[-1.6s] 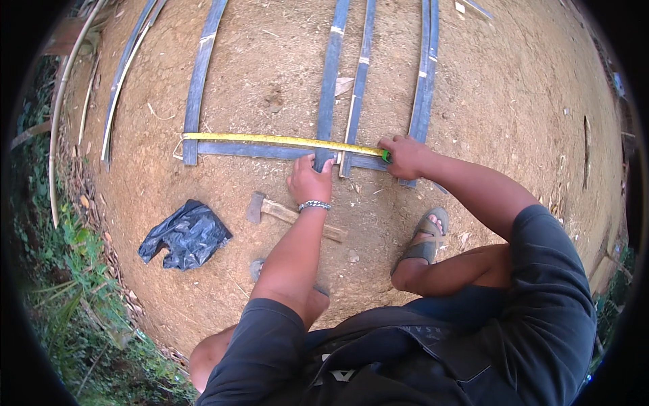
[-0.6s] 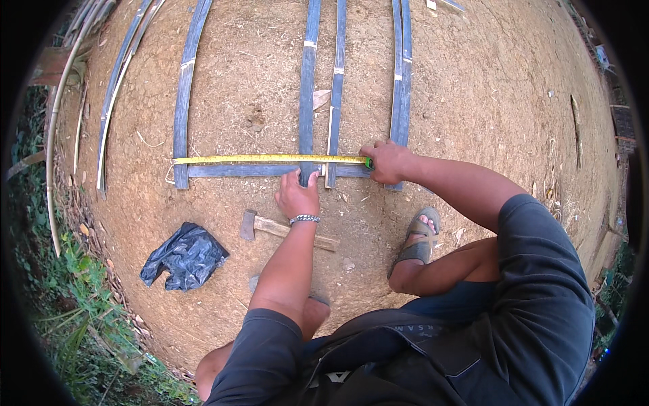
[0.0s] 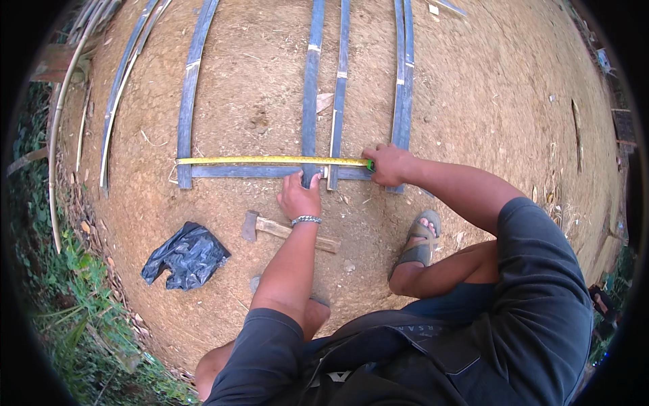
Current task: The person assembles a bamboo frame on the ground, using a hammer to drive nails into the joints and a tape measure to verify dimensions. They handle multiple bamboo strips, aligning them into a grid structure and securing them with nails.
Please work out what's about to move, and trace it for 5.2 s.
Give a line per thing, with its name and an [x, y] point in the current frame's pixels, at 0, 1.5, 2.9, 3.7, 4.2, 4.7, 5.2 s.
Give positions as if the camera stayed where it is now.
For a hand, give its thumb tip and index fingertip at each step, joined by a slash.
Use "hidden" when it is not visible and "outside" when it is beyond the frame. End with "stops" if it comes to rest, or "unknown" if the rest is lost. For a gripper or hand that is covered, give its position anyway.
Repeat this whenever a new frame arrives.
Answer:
green tape measure: [370, 164] [466, 210] [476, 209] stops
left hand: [317, 178]/[300, 174] [288, 174]/[282, 178] [306, 176]/[297, 180] stops
right hand: [376, 176]/[367, 156] [463, 192]/[465, 193] [340, 174]/[354, 153] [339, 185]/[355, 161] stops

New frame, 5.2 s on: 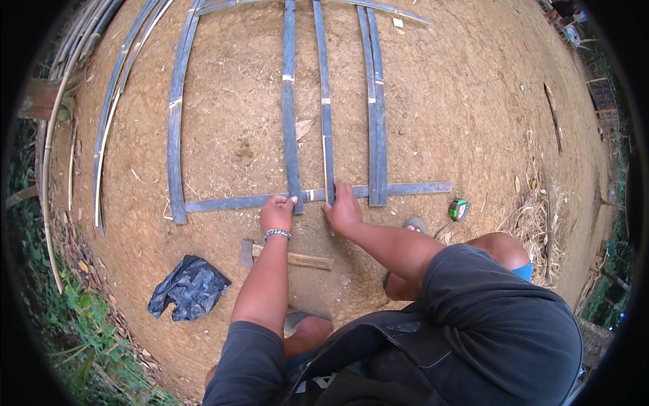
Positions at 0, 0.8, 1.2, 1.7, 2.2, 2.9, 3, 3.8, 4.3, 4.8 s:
long narrow bamboo strip: [326, 101] [327, 101] [327, 100] [325, 75] stops

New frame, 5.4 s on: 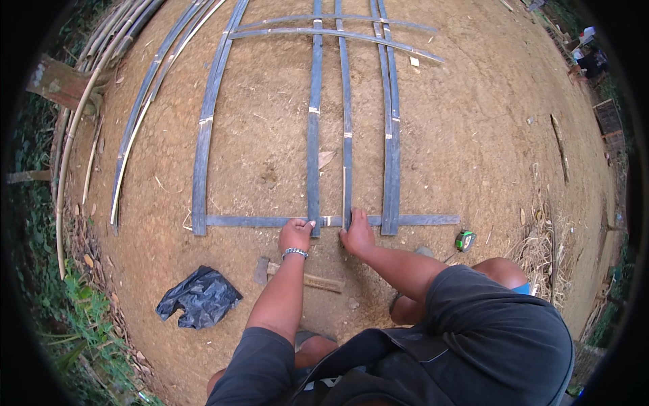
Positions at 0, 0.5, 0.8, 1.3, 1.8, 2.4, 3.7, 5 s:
right hand: [344, 230]/[354, 211] [344, 229]/[353, 212] [343, 231]/[354, 212] [342, 232]/[354, 213] [342, 224]/[360, 203] [373, 191]/[367, 167] [431, 214]/[440, 190] [429, 213]/[439, 189]

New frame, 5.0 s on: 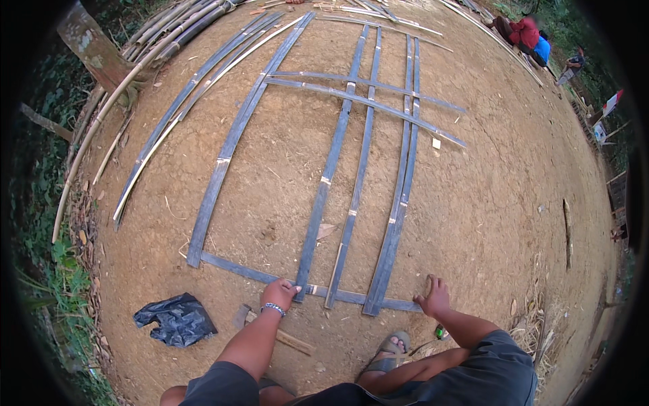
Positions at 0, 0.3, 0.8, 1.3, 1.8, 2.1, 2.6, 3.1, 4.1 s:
right hand: [416, 298]/[432, 276] [417, 299]/[432, 276] [440, 305]/[456, 286] [427, 300]/[443, 280] [394, 266]/[405, 250] [391, 228]/[406, 216] [398, 200]/[409, 196] [397, 202]/[406, 195] [394, 202]/[403, 194]

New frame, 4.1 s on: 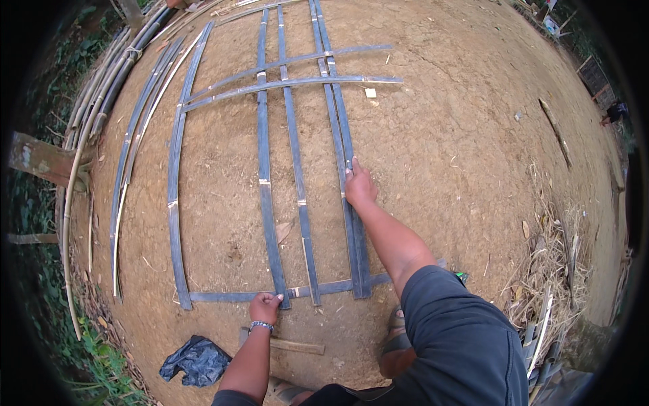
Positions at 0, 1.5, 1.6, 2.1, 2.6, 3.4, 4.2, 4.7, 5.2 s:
left hand: [281, 297]/[274, 301] [284, 293]/[277, 299] [284, 294]/[277, 299] [285, 293]/[277, 298] [287, 292]/[279, 296] [294, 323]/[292, 321] [290, 323]/[282, 311] [317, 333]/[309, 321] [301, 324]/[291, 312]
right hand: [348, 171]/[355, 158] [348, 166]/[355, 152] [348, 167]/[355, 153] [351, 170]/[357, 154] [423, 274]/[418, 259] [417, 270]/[415, 258] [417, 265]/[416, 252] [427, 261]/[425, 248] [428, 261]/[426, 249]

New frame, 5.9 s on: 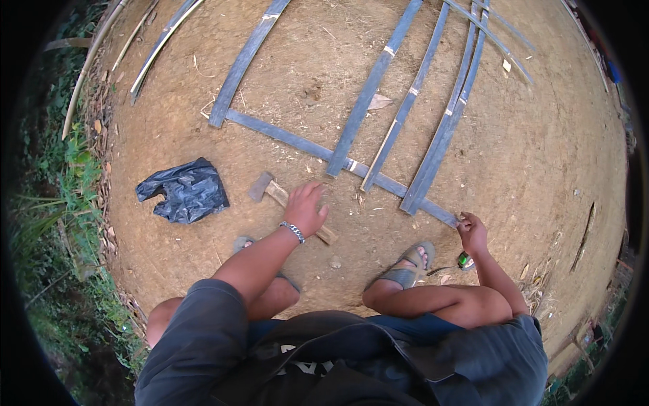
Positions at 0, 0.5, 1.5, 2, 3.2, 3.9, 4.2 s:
short bamboo strip: [482, 28] [482, 28] [482, 28] [482, 28] outside [474, 28] [487, 133]
left hand: [326, 207]/[324, 189] [327, 209]/[327, 191] [324, 200]/[325, 185] [329, 179]/[325, 163] [368, 125]/[331, 85] [364, 117]/[330, 82] [319, 91]/[305, 74]
right hand: [458, 225]/[464, 214] [459, 227]/[464, 216] [457, 227]/[462, 216] [460, 225]/[465, 214] [477, 34]/[478, 22] [482, 95]/[489, 90] [475, 193]/[485, 183]

